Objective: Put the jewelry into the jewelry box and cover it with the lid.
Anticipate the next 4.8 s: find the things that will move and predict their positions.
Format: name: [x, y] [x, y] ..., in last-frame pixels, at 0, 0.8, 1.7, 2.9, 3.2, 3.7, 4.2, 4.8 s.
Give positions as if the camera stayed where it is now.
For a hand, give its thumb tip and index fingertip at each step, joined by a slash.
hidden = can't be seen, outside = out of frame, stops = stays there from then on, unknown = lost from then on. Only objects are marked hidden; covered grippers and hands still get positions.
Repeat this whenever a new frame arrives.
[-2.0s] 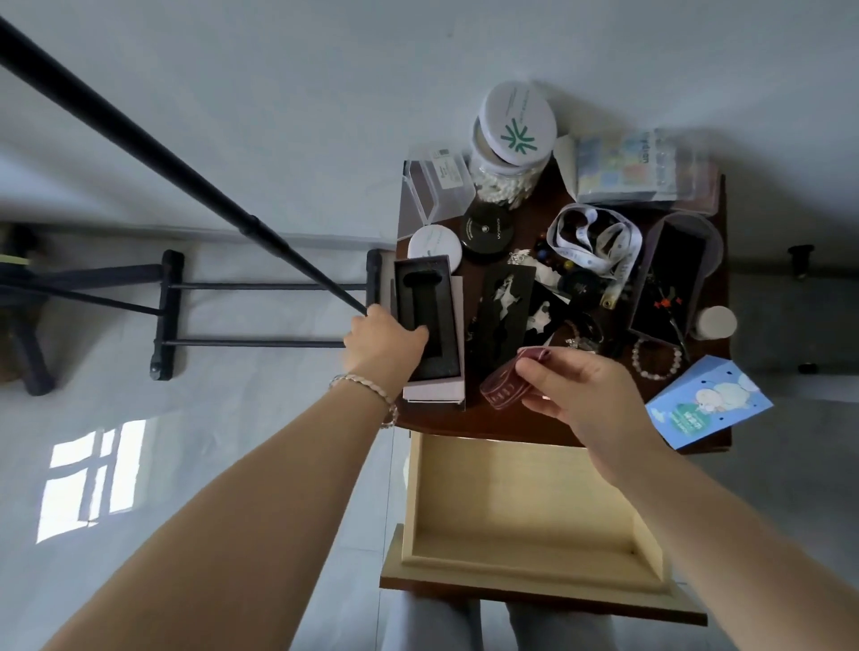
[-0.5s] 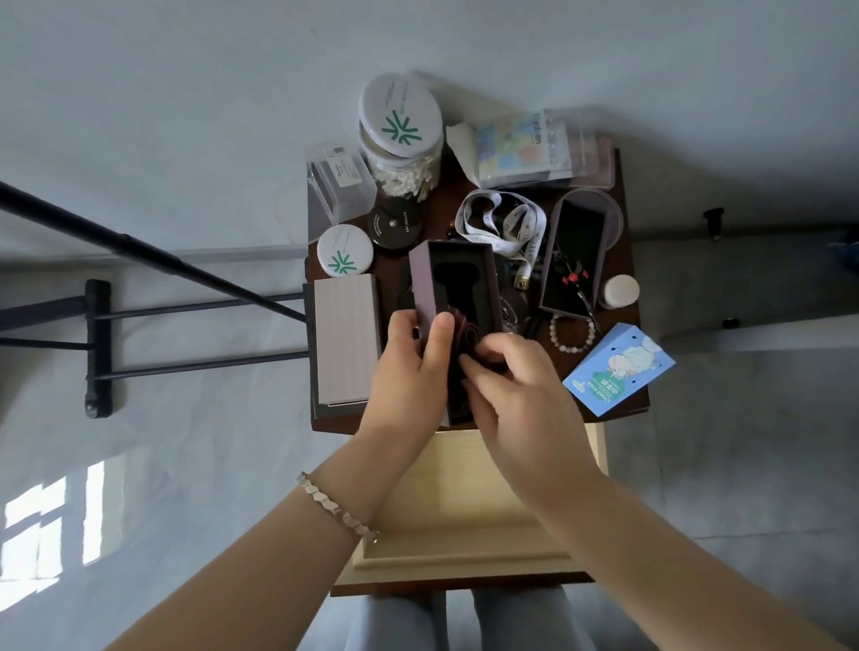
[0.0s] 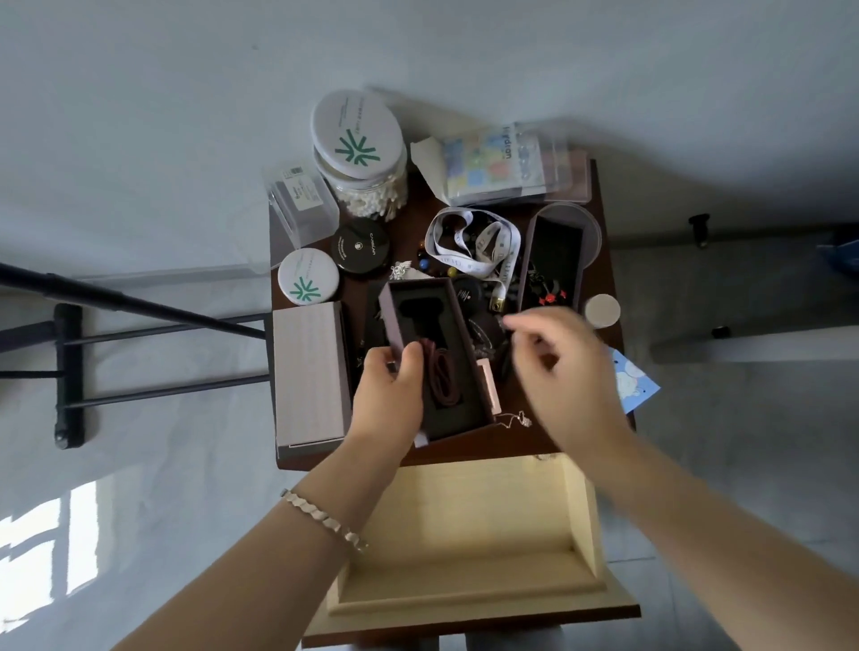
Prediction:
maroon ribbon strap: [442, 372] [298, 351] hidden hidden hidden hidden hidden hidden
purple jewelry box base: [435, 360] [293, 339] [389, 375] [474, 382] [439, 348] [436, 374] [492, 429] [474, 428]
black velvet insert: [377, 322] [385, 341] [396, 376] [475, 378] [442, 345] [439, 372] [501, 429] [481, 432]
dark charm jewelry with red flowers: [552, 295] [552, 295] [552, 295] [552, 295] [551, 290] [569, 299] [515, 397] [496, 445]
left hand: [411, 334]/[412, 343] [261, 324]/[272, 329] [369, 350]/[388, 364] [471, 356]/[468, 343] [423, 297]/[418, 305] [429, 326]/[422, 326] [484, 399]/[484, 382] [465, 380]/[477, 372]
right hand: [515, 335]/[499, 320] [387, 346]/[413, 350] [388, 392]/[413, 360] [483, 355]/[494, 322] [554, 290]/[562, 268] [559, 309]/[566, 270] [522, 411]/[503, 358] [492, 426]/[467, 388]

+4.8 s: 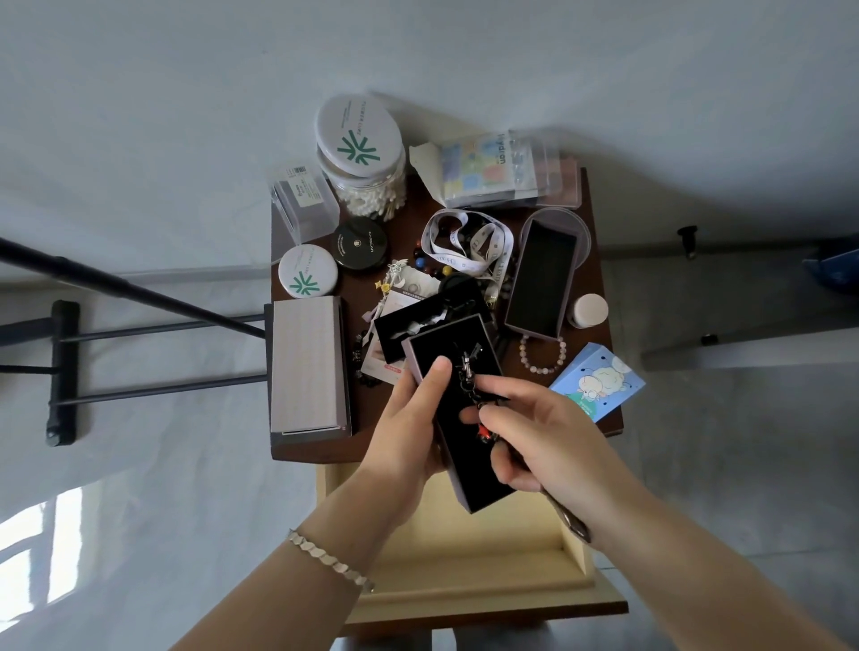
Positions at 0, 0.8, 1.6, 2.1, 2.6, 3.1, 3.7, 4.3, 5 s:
purple jewelry box base: [464, 411] [461, 435] [493, 421] [487, 429] [490, 424] [483, 434] [489, 411] [418, 341] [441, 407]
purple jewelry box lid: [542, 279] [542, 279] [542, 279] [542, 279] [542, 279] [542, 279] [542, 279] [541, 267] [491, 383]
black velvet insert: [470, 409] [462, 435] [498, 419] [493, 429] [496, 423] [483, 434] [490, 412] [419, 344] [438, 410]
dark charm jewelry with red flowers: [485, 427] [493, 444] [496, 410] [490, 402] [488, 395] [481, 402] [492, 383] [416, 318] [436, 364]
left hand: [456, 362]/[469, 359] [460, 381]/[452, 378] [482, 359]/[485, 368] [484, 375]/[482, 366] [481, 371]/[478, 372] [482, 391]/[479, 362] [488, 453]/[479, 361] [420, 327]/[409, 327] [436, 349]/[459, 348]
right hand: [481, 407]/[458, 371] [480, 429]/[471, 391] [500, 386]/[498, 381] [505, 374]/[502, 378] [504, 366]/[502, 378] [491, 386]/[483, 371] [495, 385]/[497, 366] [501, 282]/[517, 292] [525, 377]/[501, 348]

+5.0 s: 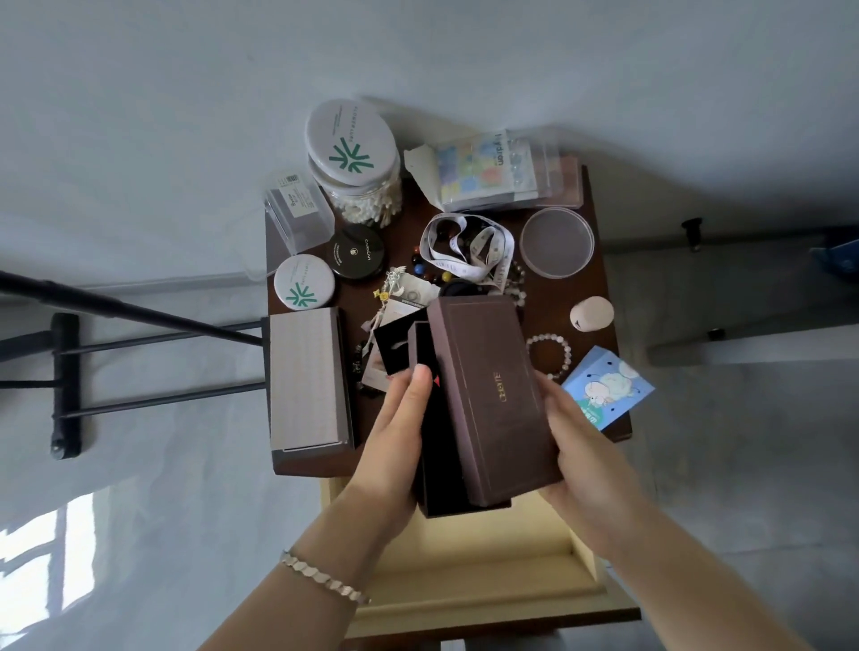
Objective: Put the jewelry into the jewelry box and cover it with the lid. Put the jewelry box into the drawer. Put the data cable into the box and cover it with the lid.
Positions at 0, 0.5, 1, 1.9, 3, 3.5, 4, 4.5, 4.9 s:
purple jewelry box base: [443, 430] [416, 439] [429, 553] [368, 545] stops
purple jewelry box lid: [494, 399] [462, 438] [424, 553] [367, 542] stops
pale pink jewelry box base: [307, 383] [307, 383] [307, 383] [307, 383] [376, 382] [382, 440] [343, 439] [304, 410] [309, 401]
pale pink jewelry box lid: [305, 377] [305, 377] [305, 377] [305, 377] [373, 376] [385, 439] [427, 428] [364, 413] [362, 400]
left hand: [436, 367]/[461, 363] [411, 384]/[477, 403] [347, 502]/[362, 500] [292, 514]/[293, 492] [405, 416]/[348, 372] [345, 393]/[404, 399] [340, 420]/[361, 417] [293, 401]/[286, 388] [313, 402]/[270, 365]
right hand: [529, 391]/[503, 362] [464, 454]/[469, 402] [419, 525]/[425, 503] [398, 541]/[401, 496] [394, 359]/[404, 337] [339, 452]/[419, 385] [454, 415]/[427, 395] [400, 413]/[407, 392] [462, 308]/[455, 296]

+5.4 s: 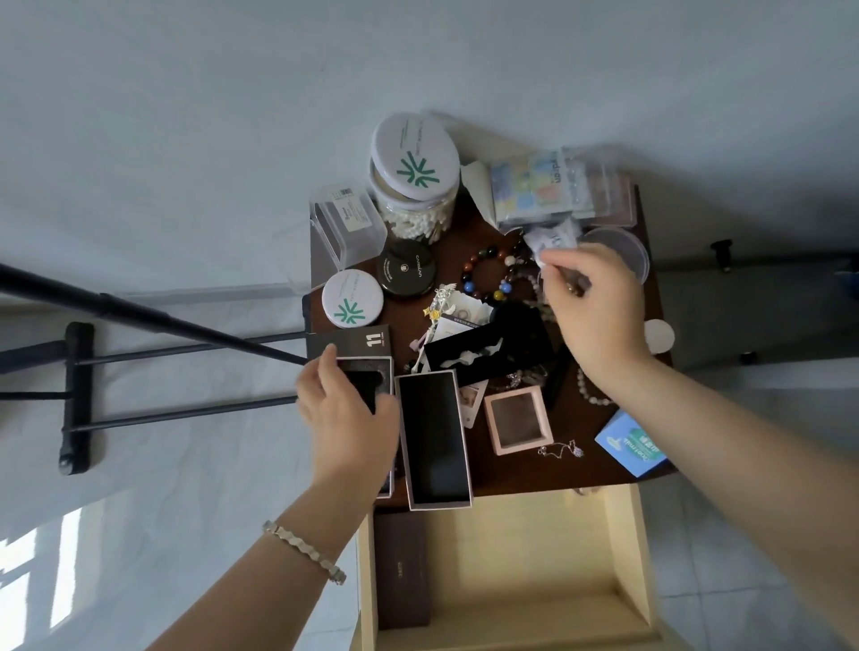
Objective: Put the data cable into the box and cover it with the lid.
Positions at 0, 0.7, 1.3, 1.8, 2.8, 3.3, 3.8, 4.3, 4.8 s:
white printed ribbon: [554, 244] [677, 431] [686, 474] [620, 555] [613, 483] [604, 565] [637, 601] [632, 546] [619, 549]
left hand: [377, 389]/[330, 340] [604, 469]/[621, 443] [600, 500]/[624, 516] [643, 549]/[649, 543] [570, 429]/[563, 407] [575, 464]/[592, 516] [635, 580]/[607, 521] [669, 521]/[672, 481] [620, 524]/[607, 476]
right hand: [548, 264]/[535, 253] [656, 439]/[694, 406] [696, 491]/[702, 451] [555, 548]/[569, 512] [632, 474]/[581, 471] [591, 531]/[605, 627] [613, 555]/[623, 623] [647, 507]/[613, 554] [614, 506]/[637, 594]

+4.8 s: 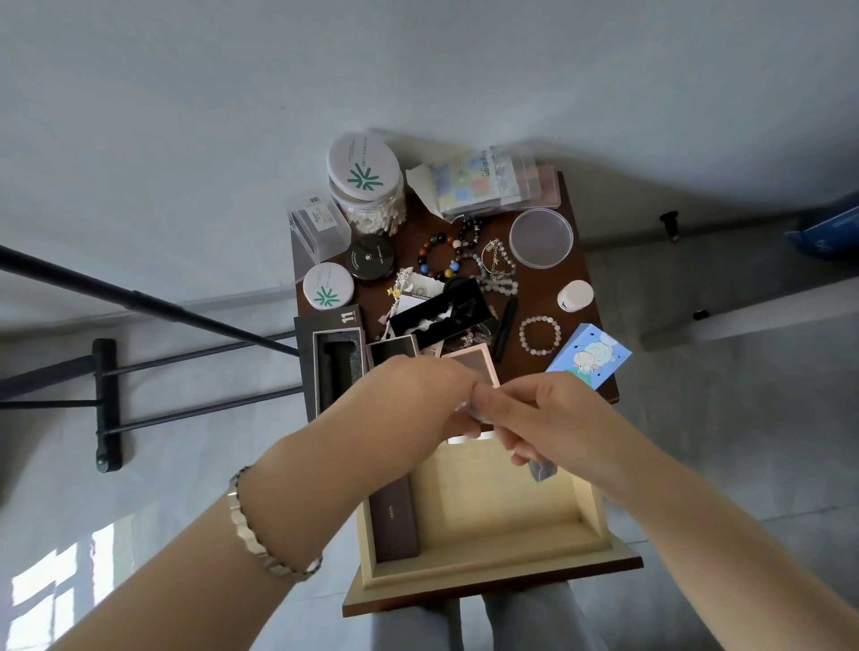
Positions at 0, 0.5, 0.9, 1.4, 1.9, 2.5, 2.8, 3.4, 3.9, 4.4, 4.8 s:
pale pink jewelry box base: [340, 377] [340, 377] [340, 377] [340, 377] [340, 377] [340, 377] [340, 377] [340, 377] [341, 386] [390, 351] [408, 368]
white printed ribbon: [486, 412] [482, 382] [499, 406] [469, 384] [476, 390] [458, 359] [456, 379] [425, 408] [448, 385] [404, 373] [412, 382]
left hand: [493, 402]/[497, 380] [502, 378]/[517, 355] [485, 407]/[474, 401] [490, 353]/[500, 344] [481, 392]/[502, 303] [486, 364]/[489, 347] [471, 392]/[484, 378] [433, 403]/[452, 427] [336, 391]/[315, 394] [388, 348]/[379, 352] [400, 358]/[392, 368]
right hand: [466, 375]/[481, 425] [490, 368]/[475, 401] [480, 362]/[488, 417] [494, 349]/[451, 375] [438, 381]/[466, 419] [456, 365]/[452, 390] [466, 368]/[461, 365] [410, 386]/[411, 397] [441, 377]/[447, 377] [394, 365]/[407, 362] [400, 370]/[421, 361]

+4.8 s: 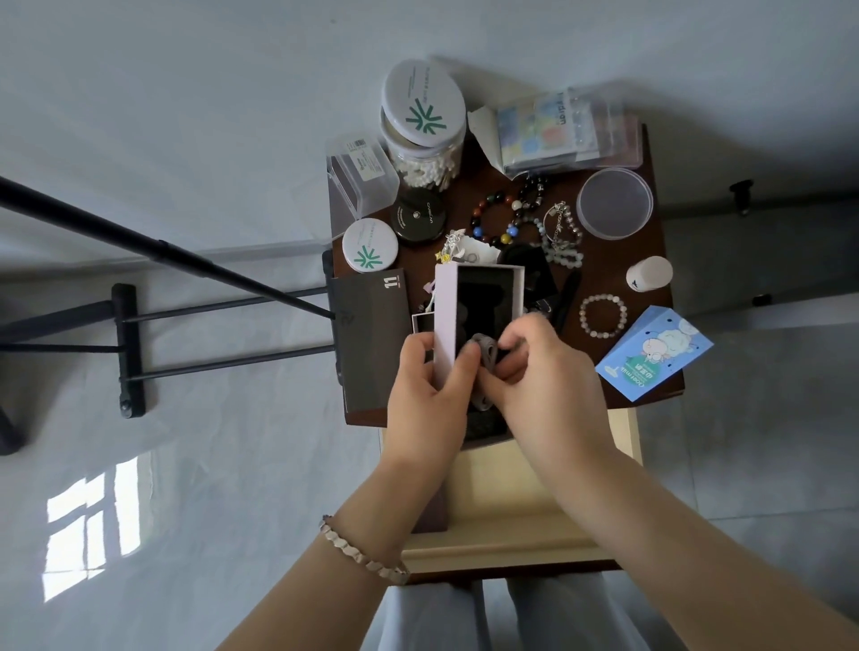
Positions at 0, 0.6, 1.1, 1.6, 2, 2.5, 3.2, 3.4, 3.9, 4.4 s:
pale pink jewelry box base: [479, 353] [420, 354] [345, 373] [386, 355] [475, 387] [532, 401] [501, 393] [479, 383] [372, 338] [370, 337]
white printed ribbon: [482, 369] [428, 360] [349, 382] [391, 366] hidden hidden hidden hidden hidden hidden
black velvet insert: [534, 276] [534, 276] [488, 289] [500, 282] [486, 386] [539, 399] [503, 393] [479, 382] [369, 335] [367, 334]
left hand: [469, 341]/[459, 351] [436, 350]/[422, 350] [348, 360]/[330, 361] [386, 344]/[373, 337] [450, 338]/[472, 358] [534, 411]/[524, 361] [506, 384]/[511, 338] [487, 370]/[485, 325] [375, 322]/[357, 304] [374, 321]/[357, 305]
right hand: [469, 355]/[493, 346] [436, 424]/[421, 395] [491, 316]/[505, 283] [535, 314]/[518, 255] [534, 371]/[480, 333] [568, 330]/[561, 288] [533, 325]/[517, 320] [504, 325]/[512, 298] [431, 256]/[457, 233] [454, 265]/[480, 242]

